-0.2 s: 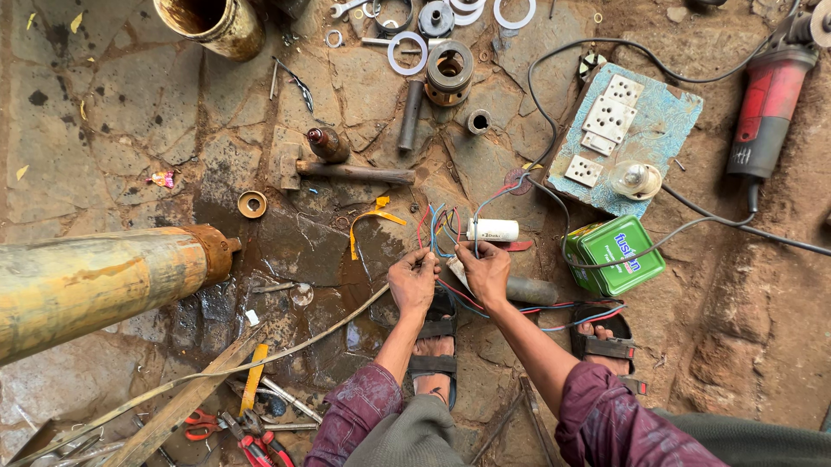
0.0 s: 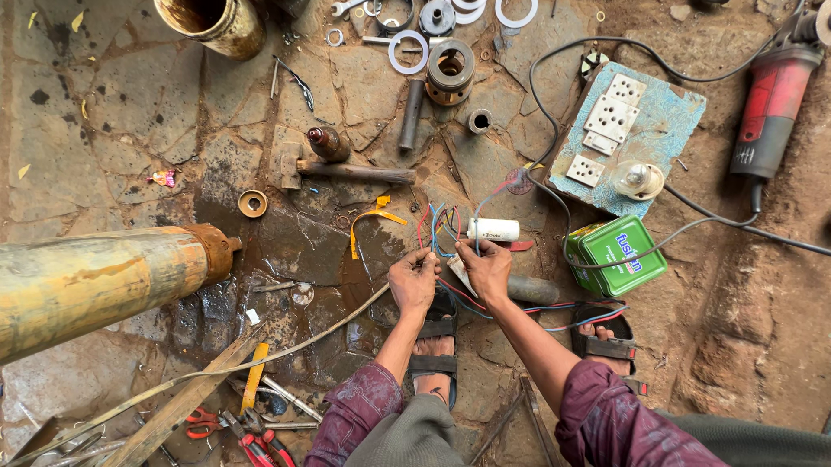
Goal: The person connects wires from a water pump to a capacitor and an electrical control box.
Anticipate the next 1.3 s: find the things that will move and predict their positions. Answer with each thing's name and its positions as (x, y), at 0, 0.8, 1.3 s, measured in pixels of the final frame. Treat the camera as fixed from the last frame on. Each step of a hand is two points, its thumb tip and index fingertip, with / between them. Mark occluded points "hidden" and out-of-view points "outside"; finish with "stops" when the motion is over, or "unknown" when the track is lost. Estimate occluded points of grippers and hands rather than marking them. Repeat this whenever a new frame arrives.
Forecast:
right hand: (458, 243)/(458, 245) (460, 238)/(460, 237) (448, 237)/(467, 228)

